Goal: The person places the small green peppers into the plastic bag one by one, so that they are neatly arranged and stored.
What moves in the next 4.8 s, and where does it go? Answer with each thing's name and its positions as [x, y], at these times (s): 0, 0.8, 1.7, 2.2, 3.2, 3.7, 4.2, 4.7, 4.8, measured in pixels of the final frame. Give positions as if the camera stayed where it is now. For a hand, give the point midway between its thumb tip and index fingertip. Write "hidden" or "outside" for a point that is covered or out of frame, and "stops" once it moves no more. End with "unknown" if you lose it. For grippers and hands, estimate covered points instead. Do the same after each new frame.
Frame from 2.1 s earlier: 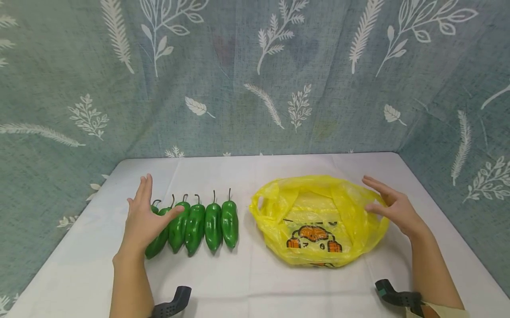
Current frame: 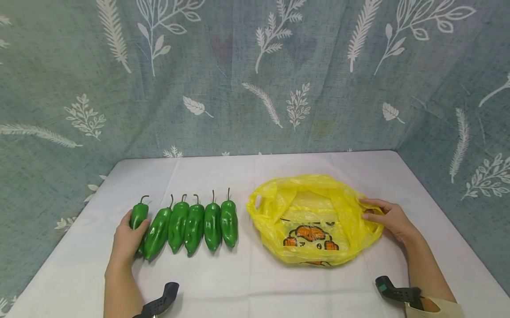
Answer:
small green pepper: [139, 224] [129, 214] [135, 199] [150, 194] [166, 190] [194, 185] [206, 182] [227, 185] [230, 186]
left hand: [129, 213] [121, 209] [132, 195] [146, 190] [156, 184] [173, 185] [194, 182] [216, 185] [221, 185]

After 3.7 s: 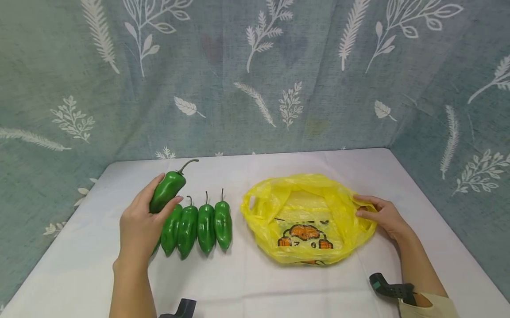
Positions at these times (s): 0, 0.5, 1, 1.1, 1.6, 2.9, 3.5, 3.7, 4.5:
small green pepper: [167, 192] [187, 188] [212, 189] [216, 190] [237, 190] [289, 193] [304, 195] stops
left hand: [163, 187] [186, 184] [208, 186] [212, 186] [233, 189] [284, 194] [297, 194] stops

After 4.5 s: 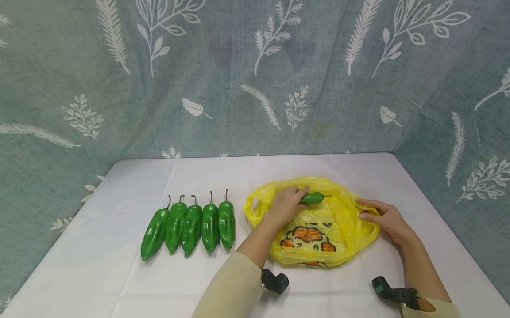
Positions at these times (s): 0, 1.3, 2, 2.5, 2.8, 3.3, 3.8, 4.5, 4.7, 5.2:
left hand: [300, 196] [302, 203] [299, 202] [291, 201] [284, 202] [273, 201] [255, 201] [232, 201] [226, 202] [211, 203]

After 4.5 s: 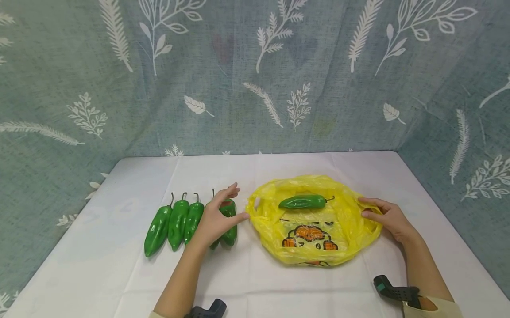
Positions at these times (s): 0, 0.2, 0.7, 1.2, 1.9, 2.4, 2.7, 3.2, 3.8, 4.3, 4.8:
small green pepper: [158, 231] [158, 231] [158, 231] [158, 231] [158, 231] [158, 231] [158, 231] [157, 225] [154, 223] [154, 221] [152, 219]
left hand: [234, 199] [229, 200] [214, 201] [198, 200] [173, 199] [157, 201] [147, 206] [150, 214] [147, 214] [148, 212] [145, 210]

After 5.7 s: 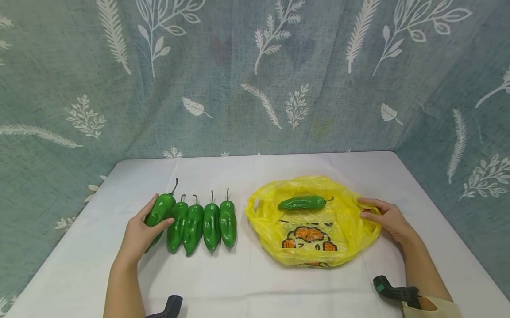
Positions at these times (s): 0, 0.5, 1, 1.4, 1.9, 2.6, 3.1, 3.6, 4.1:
small green pepper: [159, 215] [177, 209] [203, 203] [221, 200] [242, 195] [276, 195] [297, 204] [307, 211] [307, 211]
left hand: [156, 205] [176, 201] [203, 198] [221, 196] [240, 195] [275, 197] [290, 203] [301, 211] [300, 209]

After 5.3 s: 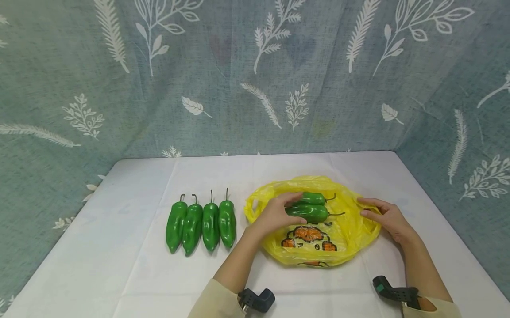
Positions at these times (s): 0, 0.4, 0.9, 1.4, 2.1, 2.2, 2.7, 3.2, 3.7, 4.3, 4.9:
left hand: [296, 207] [289, 205] [277, 204] [263, 200] [237, 198] [233, 197] [211, 201] [190, 198] [170, 199] [167, 203] [166, 207]

